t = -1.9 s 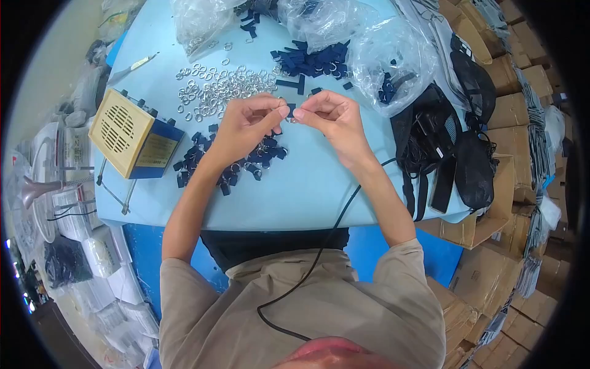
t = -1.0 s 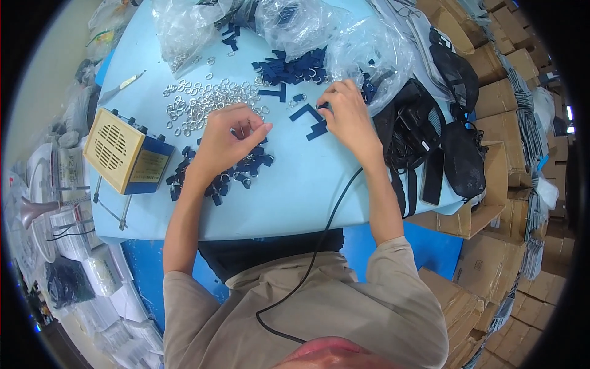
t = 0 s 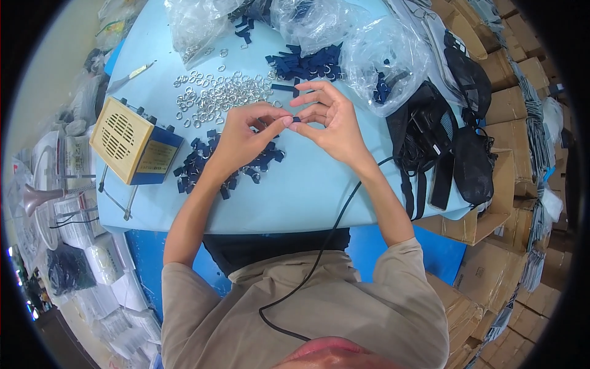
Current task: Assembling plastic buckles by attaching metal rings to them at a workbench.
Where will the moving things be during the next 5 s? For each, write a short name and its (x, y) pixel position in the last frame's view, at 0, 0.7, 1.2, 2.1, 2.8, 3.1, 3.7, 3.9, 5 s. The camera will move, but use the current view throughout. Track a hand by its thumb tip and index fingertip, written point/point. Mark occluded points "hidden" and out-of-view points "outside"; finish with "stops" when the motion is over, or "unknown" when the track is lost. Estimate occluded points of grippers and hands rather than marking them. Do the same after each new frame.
navy fabric loop with metal ring: (295, 119) (287, 108) (286, 111) (287, 113) (286, 113) (393, 63) hidden hidden hidden
navy fabric loop with metal ring: hidden hidden hidden hidden hidden (337, 97) (332, 97) (307, 99) (290, 109)
left hand: (287, 119)/(289, 115) (280, 110)/(283, 110) (280, 111)/(284, 111) (279, 112)/(285, 111) (274, 113)/(278, 111) (273, 107)/(279, 106) (276, 108)/(281, 108) (278, 111)/(283, 109) (284, 116)/(285, 112)
right hand: (293, 124)/(297, 92) (290, 113)/(296, 103) (291, 114)/(298, 107) (296, 116)/(301, 112) (296, 114)/(306, 111) (390, 72)/(393, 69) (332, 101)/(329, 93) (309, 103)/(311, 98) (297, 111)/(297, 105)

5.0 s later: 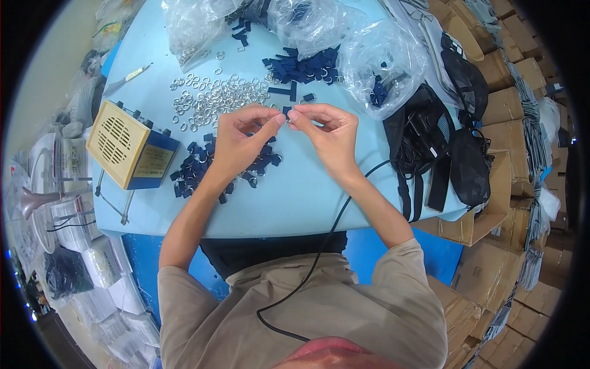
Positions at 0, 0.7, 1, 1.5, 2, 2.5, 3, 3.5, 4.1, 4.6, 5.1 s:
navy fabric loop with metal ring: (287, 113) (287, 112) (376, 69) hidden hidden hidden hidden hidden hidden hidden hidden
navy fabric loop with metal ring: hidden hidden hidden (319, 80) (300, 99) (284, 111) (280, 118) (279, 183) stops
navy fabric loop with metal ring: hidden hidden hidden hidden (319, 85) (319, 85) (319, 85) (333, 92) (282, 114) (287, 116) (287, 115)
left hand: (281, 120)/(282, 116) (275, 116)/(278, 114) (274, 111)/(275, 109) (282, 117)/(283, 117) (282, 116)/(282, 112) (279, 117)/(284, 113) (273, 119)/(276, 117) (272, 139)/(262, 139) (274, 111)/(279, 106) (280, 116)/(283, 112) (282, 123)/(283, 117)
right hand: (294, 114)/(294, 108) (299, 111)/(301, 108) (376, 77)/(379, 70) (322, 91)/(320, 77) (305, 103)/(302, 97) (292, 117)/(288, 109) (296, 115)/(293, 108) (332, 95)/(331, 85) (289, 123)/(292, 111) (290, 124)/(295, 115) (289, 124)/(292, 107)

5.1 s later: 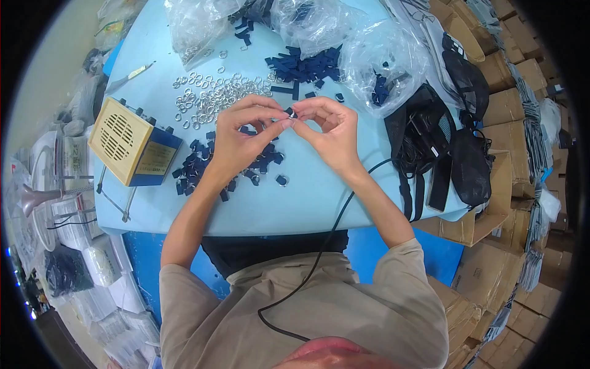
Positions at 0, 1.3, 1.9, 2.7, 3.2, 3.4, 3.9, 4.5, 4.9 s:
left hand: (285, 122)/(286, 116) (281, 118)/(284, 114) (279, 118)/(285, 117) (281, 119)/(285, 118) (279, 121)/(285, 120) (280, 121)/(285, 121) (282, 118)/(286, 119) (273, 113)/(274, 112) (280, 115)/(280, 116)
right hand: (292, 122)/(295, 106) (293, 117)/(299, 111) (293, 119)/(296, 114) (293, 123)/(297, 118) (294, 124)/(297, 119) (296, 123)/(298, 117) (297, 118)/(297, 110) (346, 83)/(351, 81) (328, 97)/(327, 89)

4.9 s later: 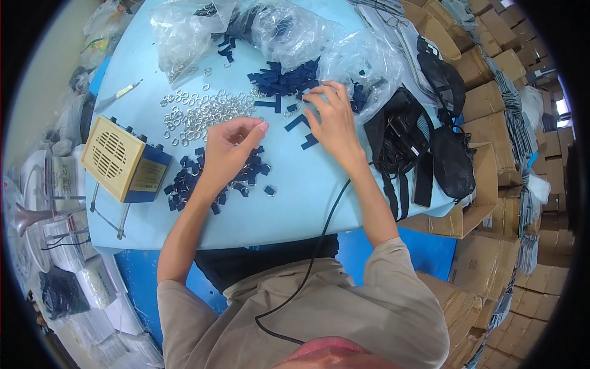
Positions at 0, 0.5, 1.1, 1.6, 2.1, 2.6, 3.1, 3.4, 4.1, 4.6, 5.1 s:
navy fabric loop with metal ring: (315, 107) (311, 106) (316, 109) (314, 115) (280, 128) (273, 125) (271, 131) stops
left hand: (265, 128)/(265, 129) (268, 132)/(267, 135) (270, 132)/(270, 134) (272, 133)/(271, 135) (275, 134)/(273, 132) (266, 132)/(267, 122) (266, 131)/(269, 122) (272, 137)/(273, 126) (270, 135)/(270, 127) (270, 130)/(270, 129) (266, 129)/(272, 131)
right hand: (309, 108)/(308, 100) (310, 107)/(311, 97) (326, 120)/(320, 107) (321, 114)/(318, 112) (286, 125)/(285, 125) (282, 124)/(282, 121) (271, 136)/(275, 133) (280, 131)/(281, 124) (282, 127)/(281, 127) (279, 129)/(282, 126) (280, 132)/(282, 128)

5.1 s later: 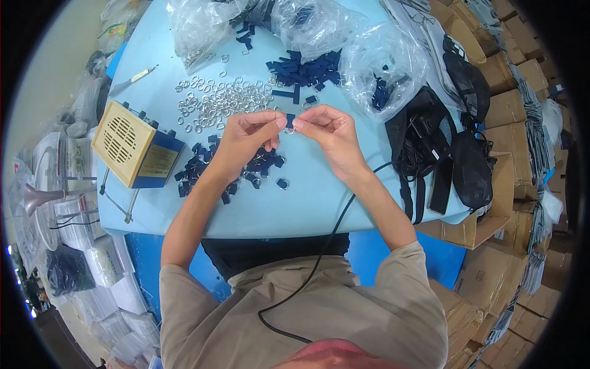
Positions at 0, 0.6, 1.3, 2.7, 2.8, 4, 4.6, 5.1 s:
navy fabric loop with metal ring: (289, 123) (393, 74) hidden hidden hidden hidden hidden hidden
navy fabric loop with metal ring: hidden hidden hidden (333, 90) (334, 90) (298, 90) (290, 113) (282, 130)
left hand: (283, 120)/(289, 122) (280, 118)/(284, 121) (288, 119)/(291, 122) (291, 125)/(294, 128) (290, 125)/(293, 128) (286, 116)/(285, 110) (284, 124)/(284, 115) (277, 124)/(282, 108)
right hand: (297, 124)/(300, 120) (388, 82)/(393, 74) (344, 94)/(343, 84) (334, 93)/(338, 81) (335, 94)/(338, 83) (308, 92)/(307, 85) (298, 111)/(291, 105) (289, 119)/(285, 116)

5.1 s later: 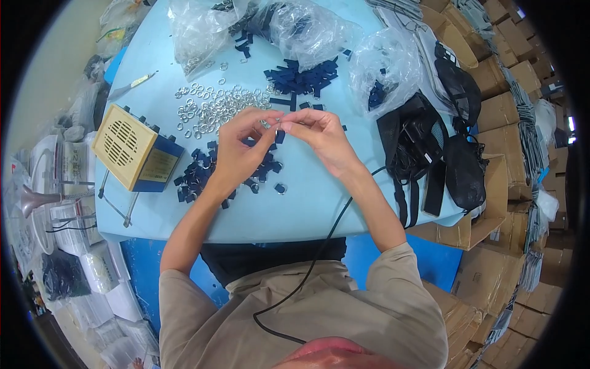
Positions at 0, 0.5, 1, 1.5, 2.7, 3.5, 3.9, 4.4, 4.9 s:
navy fabric loop with metal ring: (279, 136) (282, 160) (287, 131) (285, 130) (281, 125) (281, 123) (284, 129) (281, 123) hidden
left hand: (274, 130)/(280, 115) (263, 114)/(264, 103) (280, 130)/(282, 119) (288, 137)/(288, 127) (277, 125)/(278, 127) (275, 122)/(276, 117) (278, 126)/(285, 128) (268, 124)/(270, 121) (280, 123)/(280, 121)
right hand: (286, 125)/(282, 122) (292, 155)/(286, 146) (293, 134)/(290, 130) (288, 126)/(290, 114) (283, 127)/(289, 119) (287, 123)/(288, 119) (289, 123)/(293, 119) (282, 128)/(287, 118) (360, 87)/(366, 75)

